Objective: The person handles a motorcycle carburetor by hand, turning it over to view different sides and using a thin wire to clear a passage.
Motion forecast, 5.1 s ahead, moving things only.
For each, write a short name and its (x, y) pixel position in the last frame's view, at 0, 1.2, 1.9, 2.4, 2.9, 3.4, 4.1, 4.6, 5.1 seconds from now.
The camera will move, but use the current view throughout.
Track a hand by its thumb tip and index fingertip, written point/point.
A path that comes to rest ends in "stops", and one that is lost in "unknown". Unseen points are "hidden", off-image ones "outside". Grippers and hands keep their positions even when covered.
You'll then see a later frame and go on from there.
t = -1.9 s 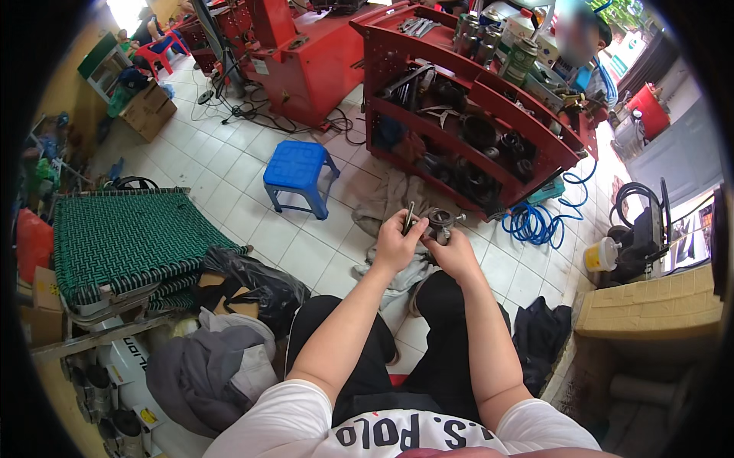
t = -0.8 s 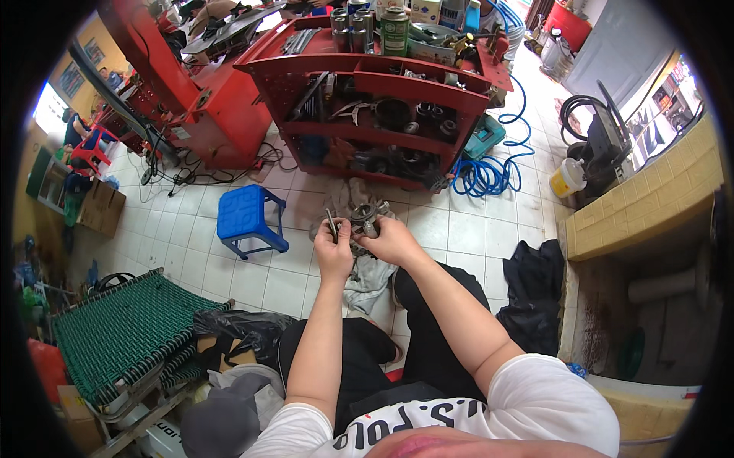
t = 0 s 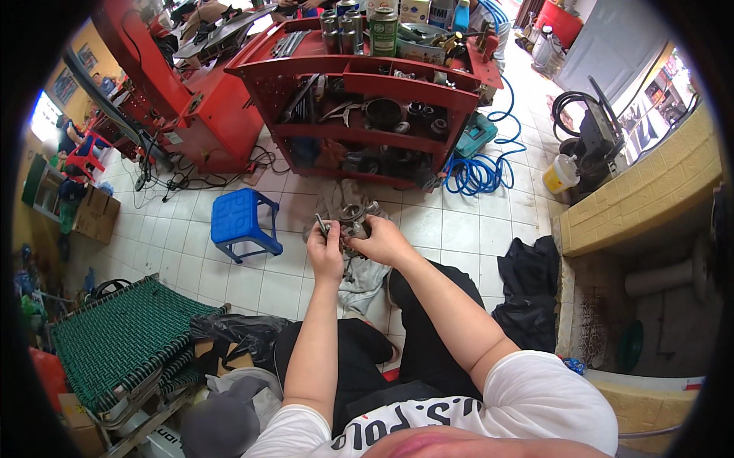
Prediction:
metal carburetor body: (353, 220) (345, 229) (340, 230) stops
thin metal rod: (322, 226) (310, 228) (307, 234) stops
left hand: (331, 221)/(335, 227) (319, 220)/(324, 225) (315, 222)/(319, 235) (310, 221)/(316, 234) (315, 221)/(320, 233) (309, 222)/(317, 224) (311, 222)/(321, 240) (309, 220)/(318, 235) (311, 220)/(322, 234)
right hand: (349, 242)/(359, 225) (343, 254)/(357, 226) (360, 224)/(362, 216) (356, 221)/(362, 228) (356, 220)/(362, 226) (352, 220)/(354, 219) (352, 216)/(360, 234) (346, 222)/(355, 224) (355, 213)/(362, 229)

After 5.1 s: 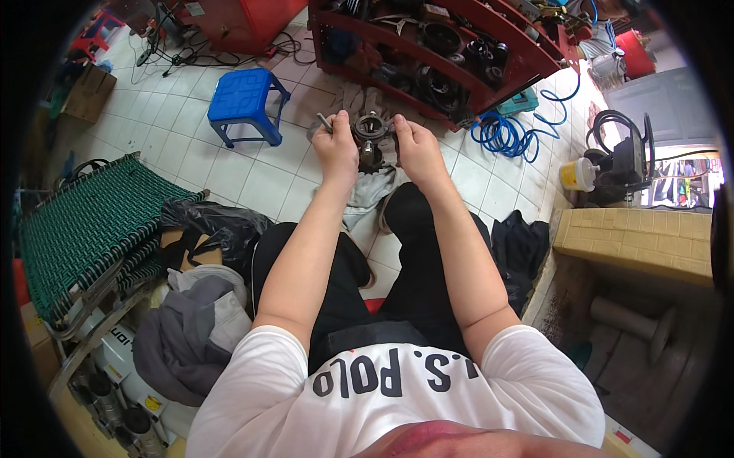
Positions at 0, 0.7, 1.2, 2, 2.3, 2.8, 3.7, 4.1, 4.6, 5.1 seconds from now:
metal carburetor body: (369, 129) (360, 128) (362, 135) (376, 123) (377, 122) (378, 122) (382, 122) (372, 126) (379, 122) (382, 120)
left hand: (341, 111)/(348, 130) (331, 113)/(339, 119) (328, 108)/(344, 114) (337, 106)/(348, 116) (335, 103)/(350, 113) (344, 106)/(352, 112) (346, 109)/(351, 111) (331, 106)/(344, 117) (340, 106)/(350, 115) (336, 105)/(351, 112)
right hand: (395, 118)/(394, 139) (387, 122)/(388, 122) (357, 156)/(377, 141) (369, 139)/(379, 141) (371, 136)/(382, 139) (368, 135)/(381, 138) (371, 132)/(380, 138) (362, 140)/(376, 142) (368, 132)/(380, 138) (371, 131)/(380, 137)

